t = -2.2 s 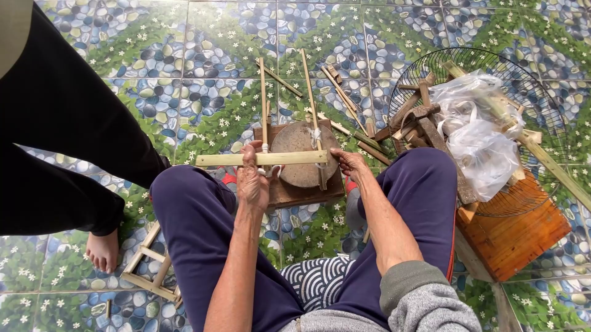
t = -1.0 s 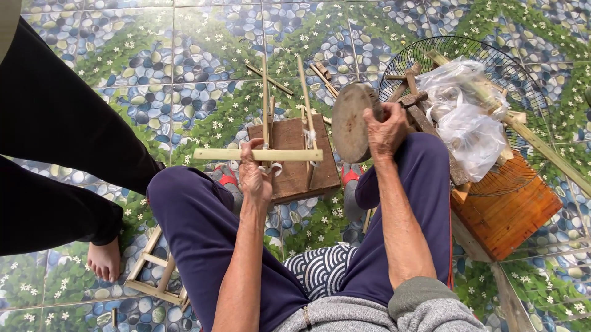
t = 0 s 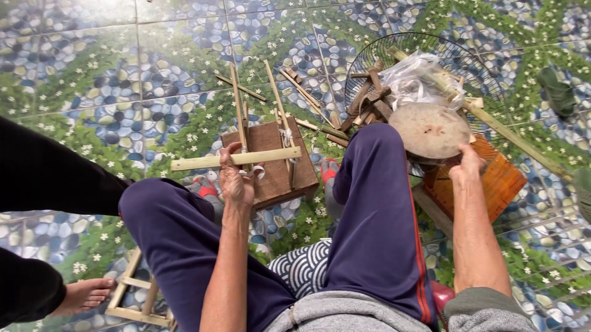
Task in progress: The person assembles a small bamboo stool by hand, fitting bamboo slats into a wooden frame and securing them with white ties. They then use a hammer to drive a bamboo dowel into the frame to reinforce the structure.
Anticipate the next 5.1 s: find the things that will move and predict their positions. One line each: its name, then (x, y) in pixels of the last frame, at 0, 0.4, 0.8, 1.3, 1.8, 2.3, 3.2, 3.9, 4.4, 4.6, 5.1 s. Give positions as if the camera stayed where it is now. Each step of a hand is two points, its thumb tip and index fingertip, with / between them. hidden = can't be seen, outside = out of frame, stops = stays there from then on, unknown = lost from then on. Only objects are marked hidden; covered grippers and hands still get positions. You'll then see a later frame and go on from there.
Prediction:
bamboo stool frame with white ties: (253, 158) (251, 156) (249, 156) (250, 155) (259, 144) (266, 144) (273, 143) (275, 142) (272, 136) (273, 135) (278, 142)
left hand: (224, 150)/(238, 147) (219, 148)/(236, 143) (217, 148)/(235, 144) (216, 148)/(234, 144) (222, 146)/(231, 140) (249, 156)/(229, 141) (231, 159)/(224, 154) (233, 160)/(224, 153) (231, 158)/(223, 151) (230, 158)/(224, 154) (234, 162)/(228, 159)
right hand: (456, 144)/(472, 151) (437, 111)/(438, 95) (310, 148)/(309, 133) (291, 177)/(295, 171) (292, 153)/(293, 156) (298, 149)/(306, 151) (308, 150)/(309, 151) stops

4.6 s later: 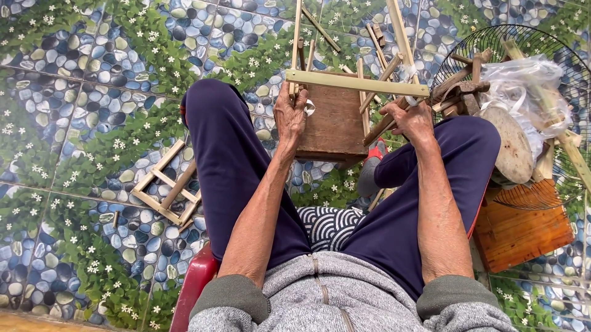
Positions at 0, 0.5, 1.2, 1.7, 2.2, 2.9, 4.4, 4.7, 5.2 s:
bamboo stool frame with white ties: (357, 83) (356, 93) (352, 100) (345, 100) (344, 99) (344, 97) (349, 105) stops
left hand: (304, 91)/(298, 83) (303, 97)/(298, 92) (304, 102)/(294, 91) (299, 101)/(293, 94) (299, 103)/(292, 95) (304, 105)/(297, 95) (301, 94)/(295, 85) stops
right hand: (388, 111)/(385, 112) (386, 113)/(384, 113) (385, 119)/(383, 119) (384, 118)/(385, 120) (382, 111)/(384, 122) (383, 119)/(385, 131) (380, 131)/(375, 130) (382, 127)/(377, 126) (377, 130)/(372, 129)

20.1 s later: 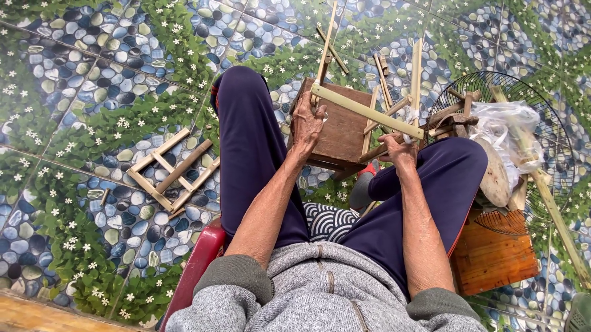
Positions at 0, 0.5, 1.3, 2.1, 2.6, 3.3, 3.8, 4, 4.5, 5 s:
left hand: (322, 105)/(316, 93) (316, 103)/(313, 90) (331, 93)/(312, 80) (332, 89)/(317, 74) (328, 91)/(315, 75) (328, 89)/(314, 74) (332, 94)/(313, 75) (329, 104)/(310, 79) (320, 106)/(314, 88) (319, 109)/(316, 92)
right hand: (384, 141)/(379, 137) (386, 141)/(381, 138) (385, 140)/(382, 138) (385, 141)/(385, 142) (377, 152)/(389, 153) (374, 121)/(378, 108) (365, 117)/(366, 104) (365, 119)/(365, 105) stops

